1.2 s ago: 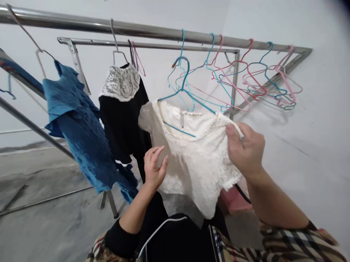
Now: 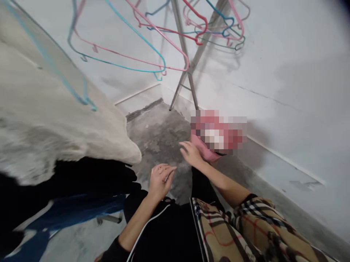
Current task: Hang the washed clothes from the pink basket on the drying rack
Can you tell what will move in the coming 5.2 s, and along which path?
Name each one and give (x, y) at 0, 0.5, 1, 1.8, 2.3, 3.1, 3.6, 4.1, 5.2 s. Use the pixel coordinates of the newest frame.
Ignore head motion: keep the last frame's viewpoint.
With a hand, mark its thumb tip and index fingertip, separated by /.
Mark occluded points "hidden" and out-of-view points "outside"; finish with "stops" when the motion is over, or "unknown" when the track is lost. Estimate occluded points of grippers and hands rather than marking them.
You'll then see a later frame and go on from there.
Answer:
white short-sleeved top: (213, 138) (214, 136) (214, 134) (196, 156) (180, 186) (155, 187) (161, 198) (142, 223) (151, 214)
left hand: (171, 172)/(176, 169) (188, 159)/(191, 158) (190, 156)/(192, 156) (170, 151)/(164, 142) (152, 178)/(156, 172) (112, 162)/(120, 159) (120, 168)/(129, 171) (152, 177)/(154, 183) (154, 177)/(158, 174)
right hand: (182, 149)/(179, 144) (218, 143)/(218, 141) (216, 132)/(215, 133) (210, 128)/(208, 134) (198, 146)/(192, 139) (192, 152)/(186, 149) (184, 169)/(179, 166) (150, 190)/(144, 176) (155, 175)/(154, 170)

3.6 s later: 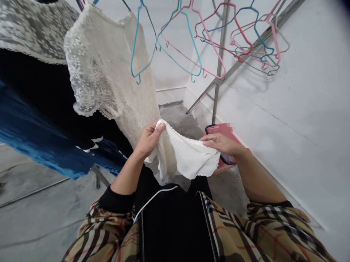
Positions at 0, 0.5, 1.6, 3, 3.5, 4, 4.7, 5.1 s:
white short-sleeved top: (185, 155) (170, 163) (175, 163) (185, 147) (166, 159) (149, 164) (149, 158) (163, 156)
turquoise hanger: (142, 42) (142, 42) (142, 42) (142, 42) (142, 42) (140, 38) (202, 147) (197, 164)
left hand: (165, 124)/(165, 132) (182, 139)/(178, 148) (182, 141)/(183, 143) (166, 140)/(166, 140) (162, 134)/(163, 136) (154, 137)/(155, 140) (153, 133)/(153, 136) (159, 134)/(159, 135)
right hand: (203, 145)/(198, 145) (179, 147)/(174, 138) (183, 140)/(181, 139) (218, 129)/(217, 128) (193, 128)/(193, 128) (113, 33)/(120, 36) (203, 145)/(201, 141) (201, 161)/(196, 164)

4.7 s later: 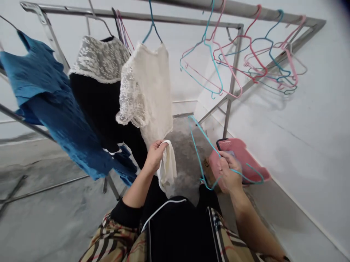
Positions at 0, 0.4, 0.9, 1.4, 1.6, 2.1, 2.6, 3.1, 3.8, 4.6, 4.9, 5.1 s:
white short-sleeved top: (167, 166) (176, 167) (185, 165) (188, 165) (187, 166) (185, 173) (182, 168) (188, 165) (202, 168) (210, 131) (198, 98) (194, 97)
turquoise hanger: (216, 160) (210, 178) (204, 174) (204, 160) (205, 157) (205, 160) (199, 156) (190, 150) (192, 143) (209, 55) (190, 15) (183, 32)
left hand: (169, 142)/(169, 145) (175, 143)/(174, 145) (194, 168)/(198, 162) (185, 154)/(187, 152) (185, 152)/(188, 150) (186, 155)/(188, 153) (177, 151)/(179, 149) (171, 151)/(173, 148) (172, 148)/(172, 146) (164, 143)/(162, 137) (166, 146)/(166, 140) (165, 146)/(165, 140)
right hand: (218, 158)/(216, 154) (216, 175)/(209, 178) (200, 161)/(200, 169) (213, 162)/(214, 159) (204, 167)/(202, 169) (197, 167)/(193, 163) (201, 168)/(200, 166) (219, 161)/(220, 160) (235, 162)/(229, 162) (264, 99)/(258, 93) (233, 39)/(227, 42) (209, 41)/(208, 53)

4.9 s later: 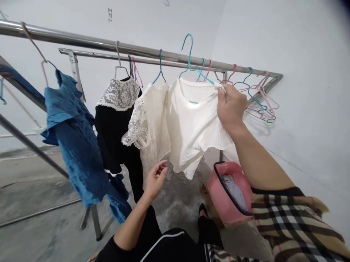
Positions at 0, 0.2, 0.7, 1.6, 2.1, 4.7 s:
white short-sleeved top: (196, 125) (193, 124) (175, 130) (176, 132) (177, 128) (181, 125)
turquoise hanger: (189, 70) (183, 79) (181, 80) (182, 82) stops
left hand: (167, 168)/(166, 162) (165, 169)/(165, 162) (166, 171)/(167, 165) (169, 171)/(170, 166) (173, 171)/(173, 166) (158, 116)/(153, 101)
right hand: (220, 89)/(216, 89) (204, 88)/(203, 94) (182, 90)/(186, 98) (176, 98)/(176, 101) (171, 107)/(173, 103) unknown

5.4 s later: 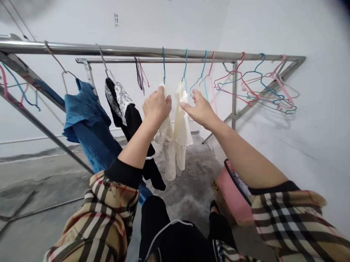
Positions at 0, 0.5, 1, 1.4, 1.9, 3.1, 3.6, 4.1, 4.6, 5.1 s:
cream lace top: (167, 135) (154, 134) (137, 133) (146, 128) stops
dark teal hanger: (164, 75) (146, 71) (134, 70) (136, 76) stops
white short-sleeved top: (182, 127) (178, 123) (159, 127) (164, 126) stops
turquoise hanger: (184, 77) (173, 77) (153, 78) (154, 82) stops
pale lavender garment: (234, 173) (234, 173) (234, 173) (234, 173) (234, 173) (261, 146) (275, 149) (247, 163) (233, 158) (233, 159)
left hand: (168, 97)/(164, 89) (144, 93)/(142, 88) (135, 95)/(128, 85) (190, 151)/(194, 143) (230, 183)/(233, 180) (225, 180)/(224, 181) (228, 176)/(225, 168) (221, 157)/(222, 154) (213, 158)/(210, 152) (208, 158)/(205, 158)
right hand: (181, 104)/(187, 90) (180, 105)/(174, 99) (164, 112)/(159, 101) (183, 157)/(186, 144) (249, 196)/(250, 194) (256, 169)/(256, 168) (292, 129)/(289, 130) (274, 119)/(265, 116) (299, 112)/(274, 111) (301, 111)/(270, 106)

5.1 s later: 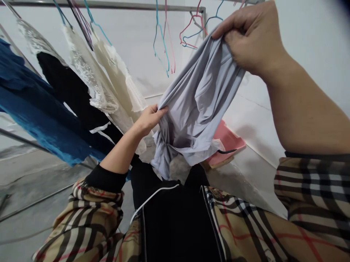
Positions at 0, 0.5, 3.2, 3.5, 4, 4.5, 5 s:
pale lavender garment: (194, 109) (199, 143) hidden (186, 143) (190, 139) (174, 142) (174, 145)
turquoise hanger: (160, 47) (160, 47) (198, 163) (213, 158) (211, 139) (205, 126) (178, 124)
left hand: (169, 108)/(169, 112) (201, 151)/(199, 151) unknown
right hand: (231, 36)/(210, 37) (202, 90)/(201, 88) (197, 157)/(196, 166) (209, 145)/(209, 155) (208, 129)/(204, 134) (191, 156)/(193, 153) (211, 143)/(209, 143)

